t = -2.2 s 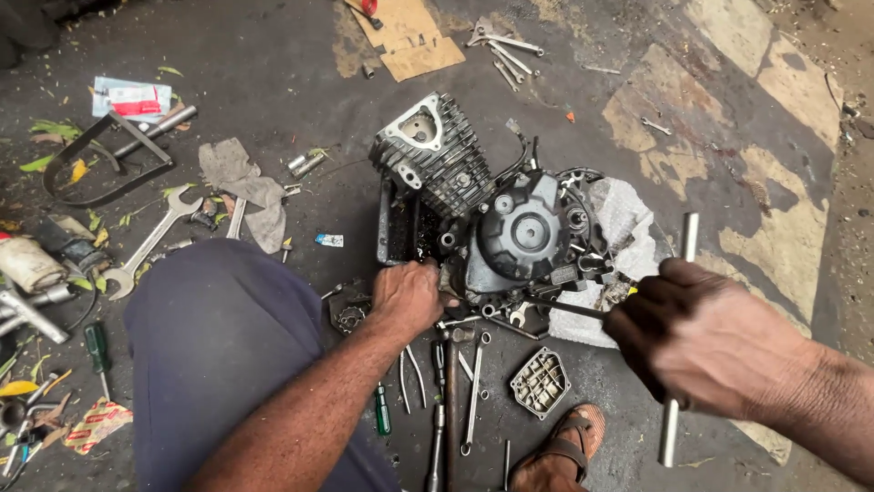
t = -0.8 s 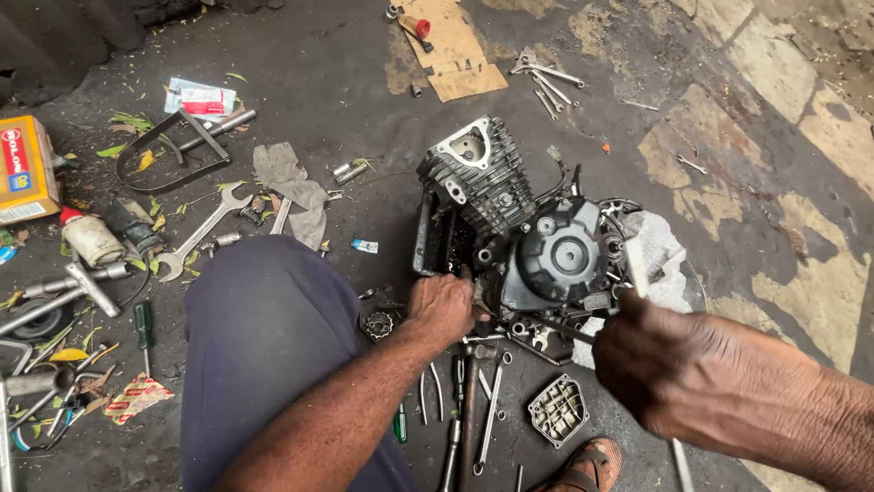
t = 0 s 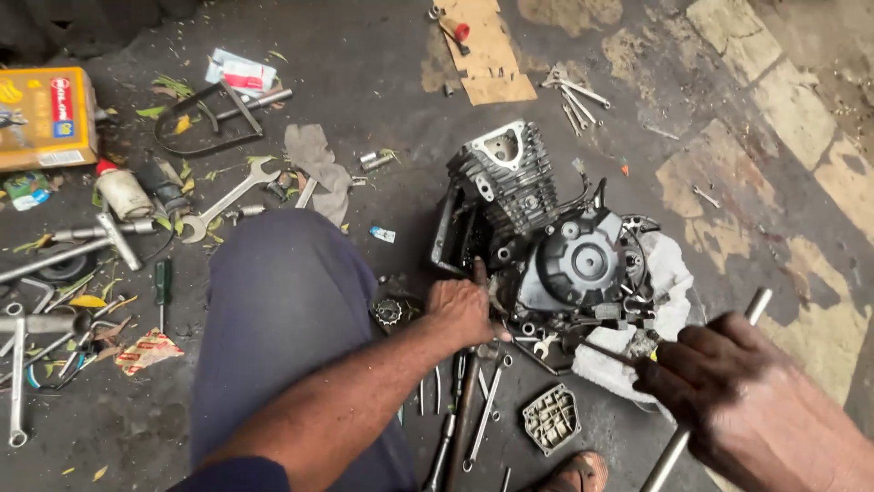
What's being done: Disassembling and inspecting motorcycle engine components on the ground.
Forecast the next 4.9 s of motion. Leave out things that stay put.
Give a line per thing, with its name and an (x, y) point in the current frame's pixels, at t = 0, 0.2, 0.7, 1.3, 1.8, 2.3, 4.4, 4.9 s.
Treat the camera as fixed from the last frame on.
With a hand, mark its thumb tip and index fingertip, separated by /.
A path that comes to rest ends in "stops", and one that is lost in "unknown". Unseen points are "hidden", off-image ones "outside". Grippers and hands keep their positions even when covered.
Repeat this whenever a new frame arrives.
steel T-handle socket wrench: (699, 396) (706, 419) (666, 274) (634, 233) (631, 204) (624, 237) hidden hidden
left hand: (508, 339)/(469, 257) (498, 332)/(470, 261) (472, 295)/(471, 294) (481, 297)/(478, 298) (481, 299)/(480, 298) (486, 296)/(482, 286) (559, 190)/(588, 159) (529, 172)/(513, 169)
right hand: (685, 408)/(652, 366) (677, 408)/(664, 394) (651, 297)/(626, 269) (626, 233)/(584, 228) (636, 220)/(595, 214) (592, 217)/(606, 209) unknown

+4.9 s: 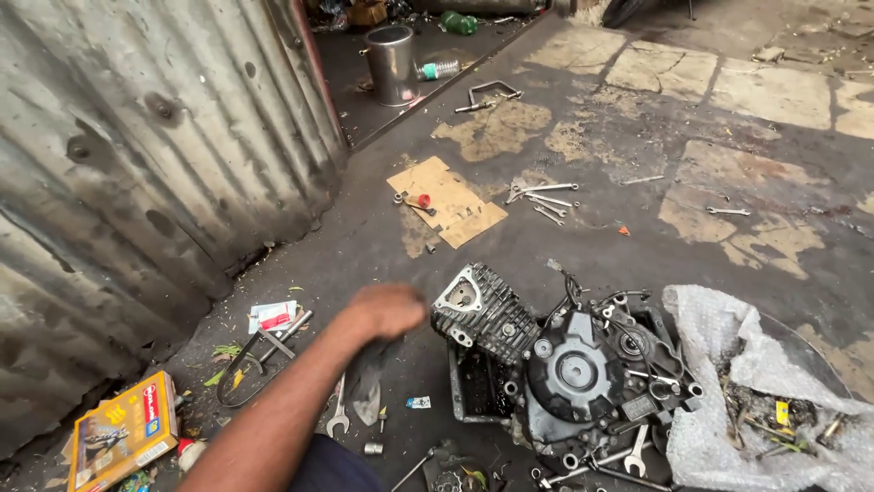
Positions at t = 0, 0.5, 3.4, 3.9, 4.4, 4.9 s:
left hand: (420, 315)/(418, 314) (466, 281)/(462, 262) unknown

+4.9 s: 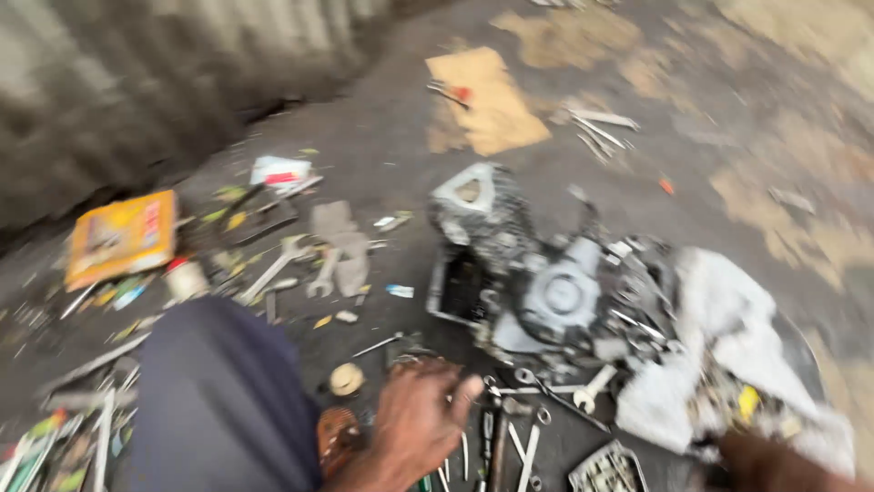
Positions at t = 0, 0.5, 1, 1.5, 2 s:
small round metal engine part: hidden (672, 263) (686, 265) (660, 241) (572, 359)
left hand: (456, 397)/(450, 369) (602, 329)/(601, 242) (573, 310)/(570, 257) (577, 297)/(580, 250) (556, 366)/(562, 289)
right hand: (685, 385)/(681, 365) (704, 379)/(703, 307) (694, 275)/(684, 261) (679, 256)/(666, 247) (549, 393)/(532, 353)

